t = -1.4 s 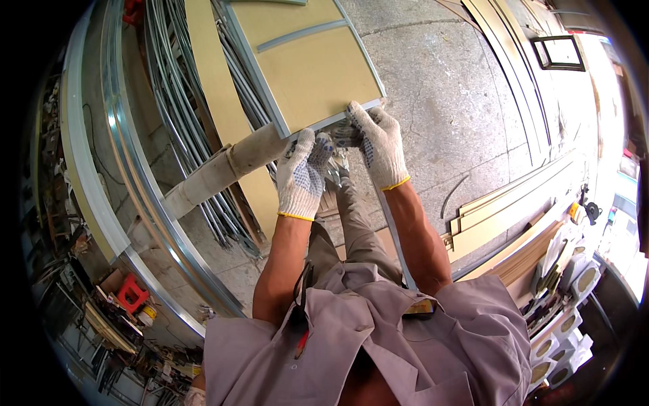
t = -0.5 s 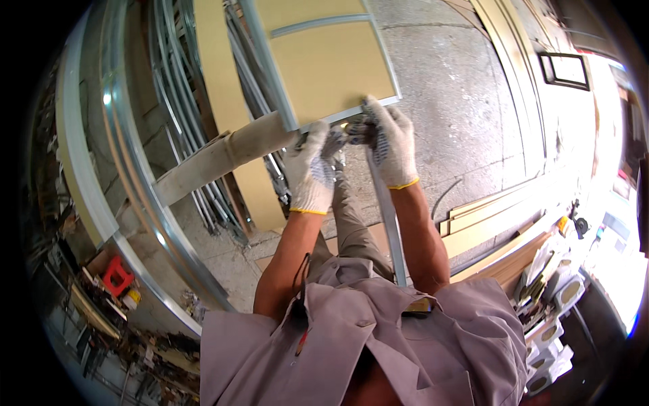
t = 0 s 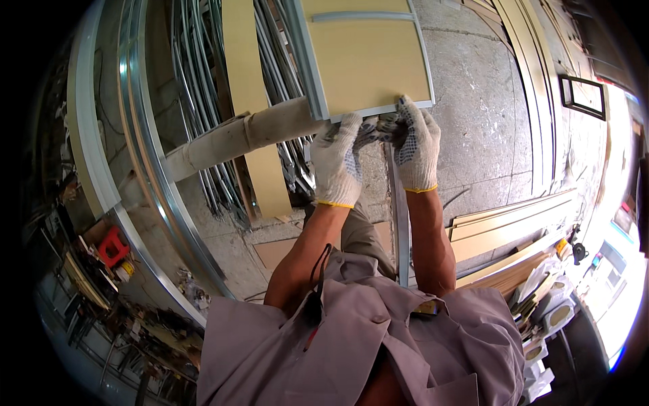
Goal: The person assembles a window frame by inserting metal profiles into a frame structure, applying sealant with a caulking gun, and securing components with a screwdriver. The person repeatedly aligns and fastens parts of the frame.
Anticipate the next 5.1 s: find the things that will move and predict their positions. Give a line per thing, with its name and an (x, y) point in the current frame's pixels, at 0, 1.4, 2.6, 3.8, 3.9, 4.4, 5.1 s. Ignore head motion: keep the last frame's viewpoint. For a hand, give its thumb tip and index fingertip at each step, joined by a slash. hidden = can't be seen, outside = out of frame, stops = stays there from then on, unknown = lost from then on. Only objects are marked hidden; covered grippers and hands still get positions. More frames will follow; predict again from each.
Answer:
short gray metal trim strip: (380, 110) (381, 105) (378, 257) (413, 341) (399, 345) (317, 354) (238, 362)
left hand: (351, 116)/(351, 110) (357, 109)/(354, 104) (365, 249)/(376, 233) (415, 344)/(419, 332) (402, 347)/(407, 336) (320, 357)/(323, 351) (240, 365)/(237, 360)
right hand: (407, 103)/(396, 104) (409, 96)/(399, 96) (410, 287)/(405, 274) (419, 348)/(420, 342) (411, 352)/(411, 346) (346, 365)/(344, 359) (254, 358)/(256, 354)

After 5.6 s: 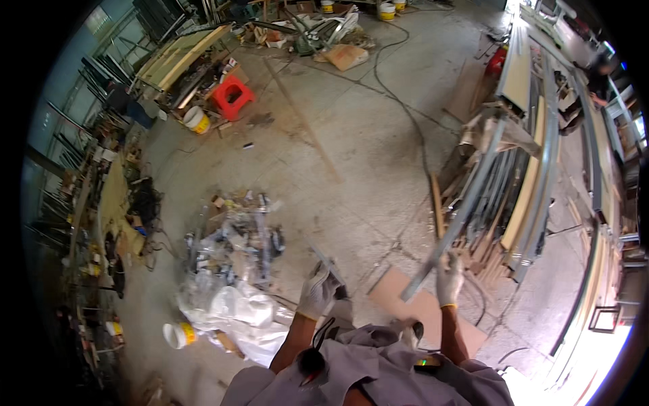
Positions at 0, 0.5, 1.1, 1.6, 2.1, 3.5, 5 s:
short gray metal trim strip: (327, 265) (289, 163) (298, 74) (409, 10) (412, 1) outside (520, 12)
green caulking gun with sealant tube: hidden hidden hidden hidden hidden (538, 25) (521, 3)
left hand: (320, 264)/(329, 258) (283, 161)/(290, 157) (298, 74)/(301, 74) (407, 9)/(410, 11) (412, 1)/(413, 2) outside (518, 10)/(520, 13)
right hand: (437, 261)/(447, 254) (437, 240)/(458, 242) (394, 51)/(396, 52) (457, 62)/(457, 66) (467, 18)/(469, 21) (530, 24)/(529, 27) (512, 4)/(514, 6)

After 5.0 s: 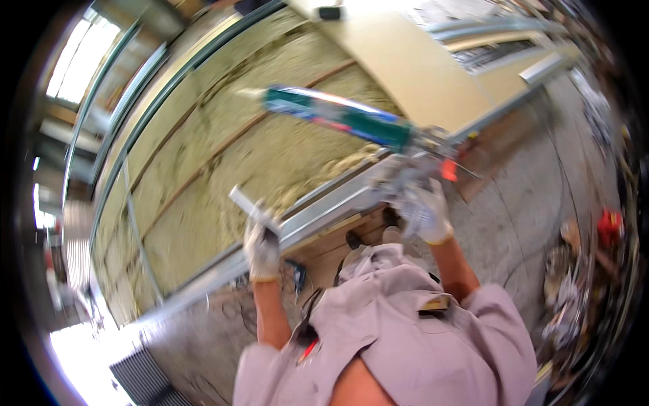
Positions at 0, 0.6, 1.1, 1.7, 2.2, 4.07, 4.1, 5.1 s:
short gray metal trim strip: (256, 211) (280, 182) (280, 187) (281, 190) (282, 187) (247, 216) (248, 217) (528, 156)
green caulking gun with sealant tube: (360, 122) (366, 172) (354, 173) (336, 180) (319, 188) (286, 127) (281, 130) (495, 146)
left hand: (256, 221)/(258, 204) (277, 186)/(279, 172) (276, 192)/(278, 178) (279, 194)/(280, 181) (279, 193)/(279, 180) (242, 223)/(246, 206) (243, 224)/(247, 207) (528, 156)/(528, 155)
right hand: (408, 185)/(399, 169) (436, 220)/(419, 195) (427, 221)/(413, 197) (416, 227)/(403, 207) (404, 240)/(393, 229) (340, 142)/(328, 138) (337, 145)/(326, 142) (543, 186)/(537, 183)

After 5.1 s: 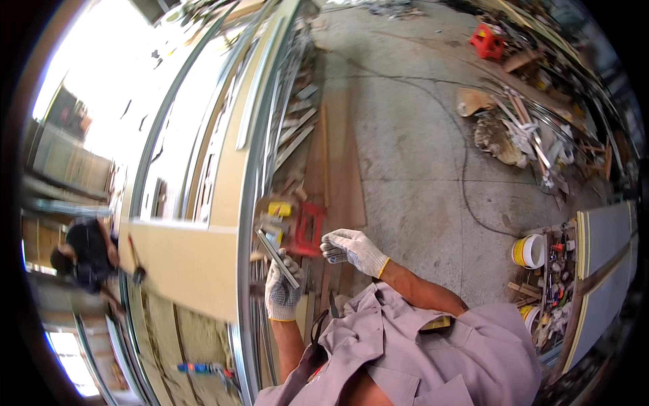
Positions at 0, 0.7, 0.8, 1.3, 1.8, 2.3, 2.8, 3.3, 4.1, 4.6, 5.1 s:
short gray metal trim strip: (278, 259) (332, 51) (342, 34) outside outside outside outside outside outside outside outside
left hand: (273, 267)/(281, 252) (330, 51)/(335, 51) (339, 34)/(343, 35) outside outside outside outside outside outside outside outside
right hand: (332, 240)/(325, 243) (442, 161)/(441, 166) (435, 148)/(434, 154) (414, 44)/(416, 47) outside outside outside outside outside outside outside

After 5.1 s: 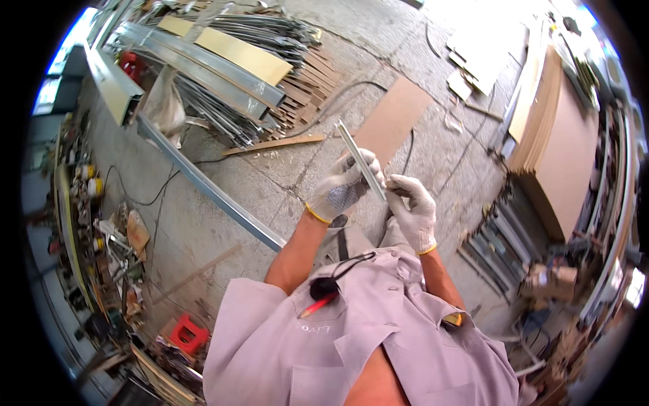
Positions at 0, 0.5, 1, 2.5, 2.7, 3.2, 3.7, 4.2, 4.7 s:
short gray metal trim strip: (362, 162) (376, 110) (318, 34) outside stops
left hand: (357, 169)/(370, 160) (382, 101)/(389, 102) (310, 18)/(318, 17) outside outside outside stops
right hand: (391, 193)/(395, 174) (371, 58)/(358, 73) outside/(329, 10) outside outside outside outside outside outside

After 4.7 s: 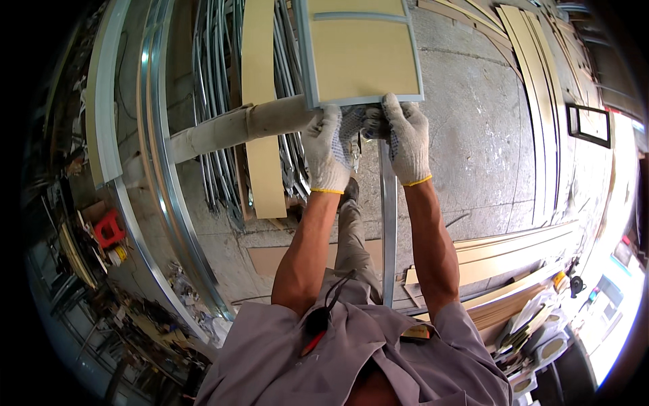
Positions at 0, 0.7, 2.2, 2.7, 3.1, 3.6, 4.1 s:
short gray metal trim strip: (370, 99) (385, 97) hidden (385, 90) (362, 99) (356, 99) (356, 99)
left hand: (332, 107)/(338, 107) (345, 106)/(348, 103) (256, 96)/(246, 88) stops
right hand: (391, 97)/(378, 105) (402, 93)/(388, 102) (367, 118)/(408, 80) (456, 203)/(468, 175) (417, 102)/(463, 89) (404, 40)/(435, 17) (415, 112)/(404, 96)

